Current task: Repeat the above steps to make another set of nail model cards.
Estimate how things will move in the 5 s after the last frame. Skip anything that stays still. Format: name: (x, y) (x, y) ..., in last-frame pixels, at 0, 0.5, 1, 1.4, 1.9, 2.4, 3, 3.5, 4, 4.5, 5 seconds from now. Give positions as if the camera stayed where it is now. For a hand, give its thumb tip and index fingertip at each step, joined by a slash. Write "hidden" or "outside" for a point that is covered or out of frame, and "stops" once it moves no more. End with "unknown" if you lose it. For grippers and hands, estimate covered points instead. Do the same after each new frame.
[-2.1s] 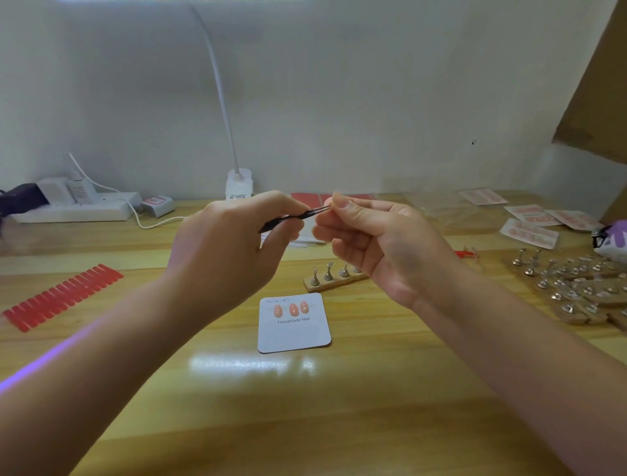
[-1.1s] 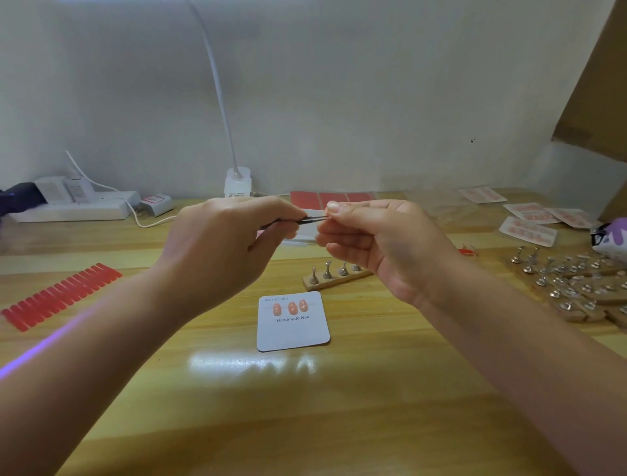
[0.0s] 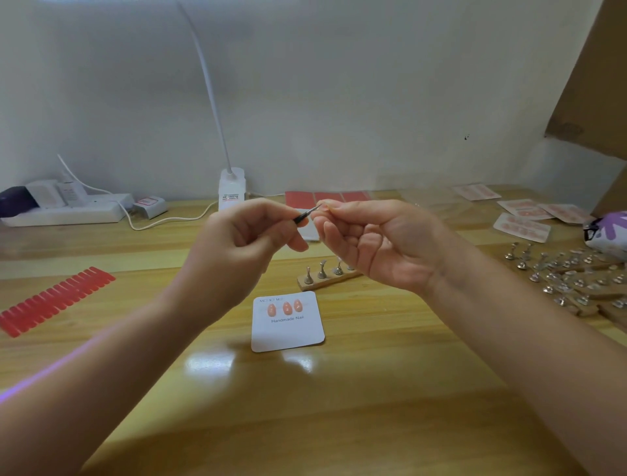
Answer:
black tweezers: (299, 219) (300, 213) (273, 218) (272, 219) (276, 225) (288, 219) (289, 217) (291, 221) (293, 230) (257, 199) (265, 233)
small peach artificial nail: (321, 204) (322, 193) (327, 187) (322, 192) (318, 201) (316, 208) (314, 208) (319, 208) (317, 217) (319, 224) (313, 230)
left hand: (294, 223)/(308, 218) (295, 220)/(310, 216) (287, 214)/(302, 203) (287, 219)/(296, 199) (283, 223)/(291, 210) (277, 216)/(286, 218) (274, 217)/(284, 219) (285, 223)/(302, 223) (287, 233)/(297, 238) (252, 206)/(262, 206) (287, 226)/(290, 232)
right hand: (329, 215)/(321, 212) (327, 199)/(316, 197) (332, 190)/(329, 186) (325, 199)/(323, 195) (317, 210)/(319, 203) (318, 213)/(317, 209) (319, 217)/(311, 212) (322, 216)/(316, 213) (317, 222)/(314, 222) (319, 225)/(317, 226) (313, 233)/(311, 231)

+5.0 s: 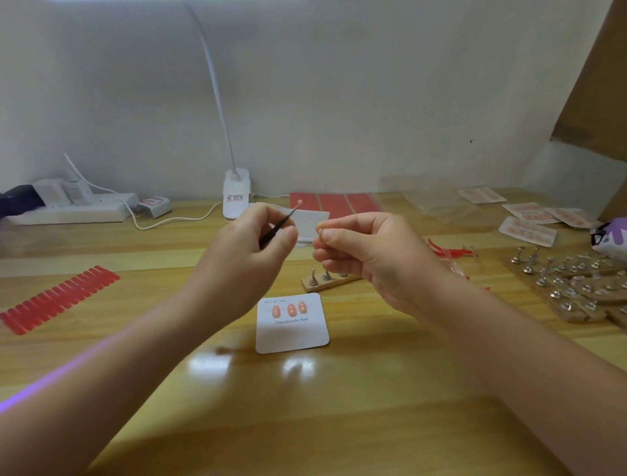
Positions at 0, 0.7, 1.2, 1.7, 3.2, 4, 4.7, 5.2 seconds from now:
black tweezers: (270, 235) (284, 245) (283, 238) (286, 247) (222, 252) (163, 284) stops
white nail display card: (292, 323) (292, 323) (292, 323) (292, 323) (292, 323) (292, 323) (290, 322) (291, 309)
small peach artificial nail: (319, 232) (306, 248) (301, 237) (301, 249) (326, 266) (321, 259) (286, 255) (289, 255)
left hand: (293, 227)/(296, 234) (300, 239)/(299, 239) (294, 232)/(292, 235) (292, 240)/(294, 242) (250, 260)/(228, 226) (316, 260)/(309, 243) (289, 260)/(285, 250) (288, 263)/(289, 248)
right hand: (319, 235)/(317, 233) (306, 251)/(312, 241) (306, 242)/(297, 241) (297, 251)/(285, 263) (325, 263)/(320, 284) (321, 252)/(309, 272) (288, 339)/(310, 298) (284, 337)/(302, 277)

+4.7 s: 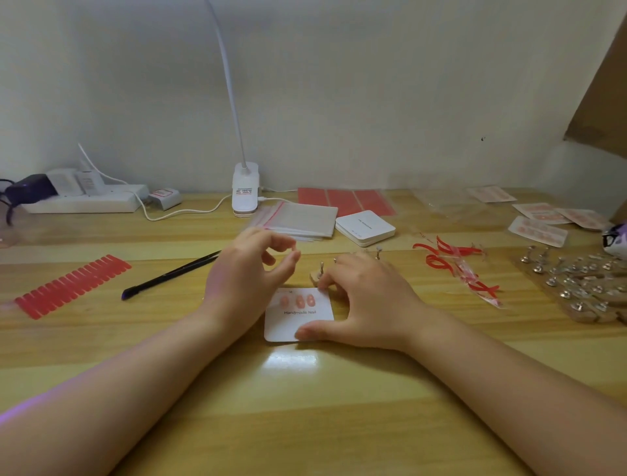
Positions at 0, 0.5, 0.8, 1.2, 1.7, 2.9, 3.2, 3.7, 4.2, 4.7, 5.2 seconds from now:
black tweezers: (174, 274) (174, 274) (174, 274) (174, 274) (174, 274) (174, 274) (174, 274) (174, 274) (174, 274) (226, 253) (277, 250)
white nail display card: (299, 314) (300, 302) (312, 278) (310, 275) (306, 275) (319, 272) (314, 270) (307, 296) (316, 315) (311, 314) (311, 314)
small peach artificial nail: (296, 248) (299, 249) (306, 250) (316, 255) (316, 259) (338, 254) (337, 258) (326, 278) (334, 299) (336, 304) (336, 304)
left hand: (299, 254)/(295, 243) (298, 256)/(299, 241) (305, 257)/(304, 241) (315, 258)/(315, 250) (314, 258)/(315, 257) (298, 246)/(304, 236) (283, 237)/(298, 233) (281, 263)/(292, 272) (302, 274)/(296, 278) (224, 242)/(218, 245) (302, 252)/(306, 239)
right hand: (297, 331)/(318, 292) (293, 329)/(311, 271) (307, 301)/(326, 238) (309, 279)/(323, 227) (301, 289)/(319, 227) (333, 250)/(327, 257) (338, 246)/(323, 256) (329, 254)/(339, 292) (330, 271)/(341, 282) (330, 267)/(342, 288) (314, 243)/(316, 254)

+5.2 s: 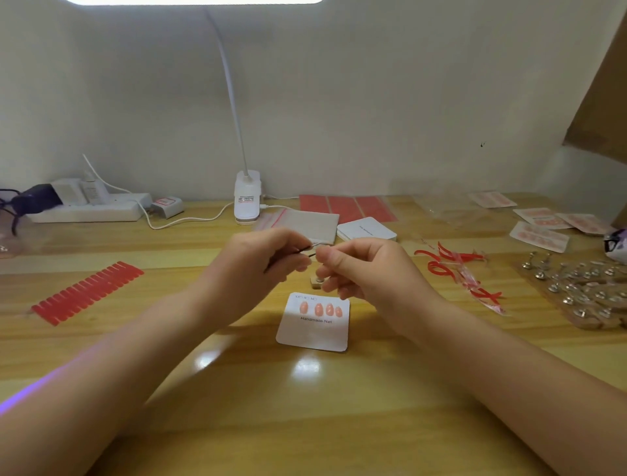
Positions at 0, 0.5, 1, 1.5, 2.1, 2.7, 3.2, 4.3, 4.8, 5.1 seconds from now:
black tweezers: (279, 259) (278, 255) (262, 261) (215, 279) (187, 271) stops
clear sheet of red adhesive strips: (87, 292) (87, 292) (87, 292) (87, 292) (112, 249) (127, 222) (292, 214) (320, 216) (267, 242) (247, 250)
single red adhesive strip: hidden hidden hidden hidden hidden hidden hidden (326, 217) (305, 188) (306, 213)
left hand: (304, 260)/(308, 248) (296, 257)/(300, 249) (273, 261)/(274, 250) (255, 259)/(265, 250) (155, 264)/(115, 277) (147, 219)/(114, 238) (314, 229)/(287, 197) (314, 222)/(303, 229) (270, 159)/(272, 172) (278, 192)/(269, 207)
right hand: (316, 251)/(318, 262) (357, 230)/(355, 240) (461, 262)/(437, 255) (463, 254)/(444, 245) (316, 309)/(318, 304) (319, 301)/(319, 299) (323, 220)/(313, 216) (325, 226)/(317, 237) (311, 242)/(310, 248) (306, 247)/(290, 253)

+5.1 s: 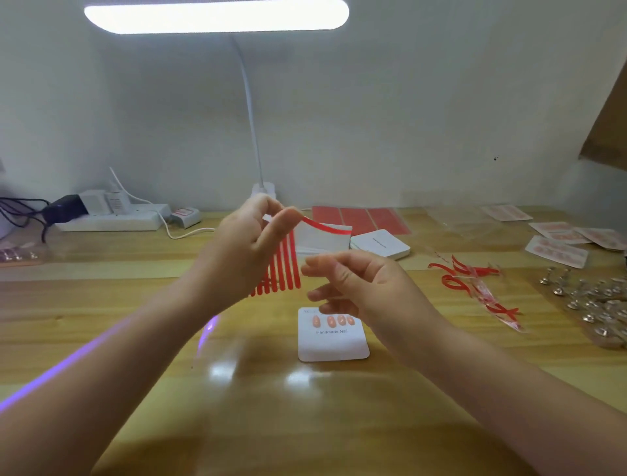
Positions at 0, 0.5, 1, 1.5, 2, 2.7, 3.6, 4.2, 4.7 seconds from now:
white nail display card: (332, 334) (332, 334) (331, 333) (336, 302) (343, 296) (348, 278) (346, 207) (341, 216) (340, 214)
small peach artificial nail: (351, 320) (350, 320) (350, 319) (355, 289) (361, 280) (369, 268) (374, 212) (368, 222) (366, 219)
clear sheet of red adhesive strips: (277, 267) (133, 279) (94, 296) stops
single red adhesive strip: (324, 228) (151, 250) (244, 218) (323, 248) (333, 248) (317, 255) (294, 195) (331, 231) (329, 230)
left hand: (299, 208)/(288, 221) (142, 241)/(87, 264) (228, 203)/(218, 236) (303, 235)/(302, 236) (312, 248)/(314, 247) (317, 236)/(314, 216) (301, 192)/(258, 149) (334, 229)/(304, 179) (335, 232)/(306, 178)
right hand: (324, 261)/(307, 266) (319, 316)/(336, 307) (321, 366)/(333, 306) (327, 332)/(341, 264) (337, 318)/(344, 278) (342, 295)/(357, 243) (349, 218)/(340, 203) (342, 227)/(334, 212) (330, 246)/(332, 212)

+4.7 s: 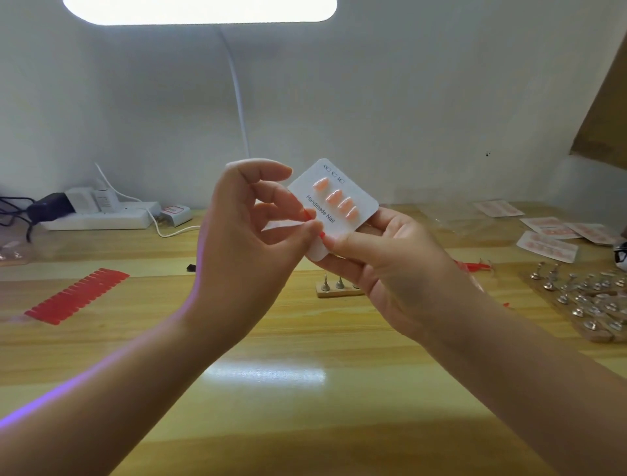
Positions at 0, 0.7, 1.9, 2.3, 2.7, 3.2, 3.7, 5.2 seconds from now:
white nail display card: (326, 209) (322, 214) (323, 213) (327, 208) (331, 196) (324, 227) (323, 230) (319, 268)
small peach artificial nail: (353, 214) (353, 217) (348, 218) (355, 212) (360, 201) (350, 227) (345, 226) (342, 260)
single red adhesive strip: (316, 226) (306, 228) (307, 230) (310, 221) (307, 212) (306, 241) (307, 244) (320, 282)
left hand: (323, 227)/(291, 173) (269, 186)/(279, 182) (292, 201)/(288, 213) (289, 193)/(289, 198) (280, 196)/(278, 201) (281, 228)/(274, 239) (286, 229)/(282, 241) (293, 270)/(274, 243)
right hand: (318, 241)/(320, 207) (325, 252)/(325, 214) (325, 251)/(323, 209) (324, 244)/(328, 207) (325, 234)/(330, 198) (324, 259)/(323, 230) (324, 262)/(320, 231) (341, 289)/(340, 294)

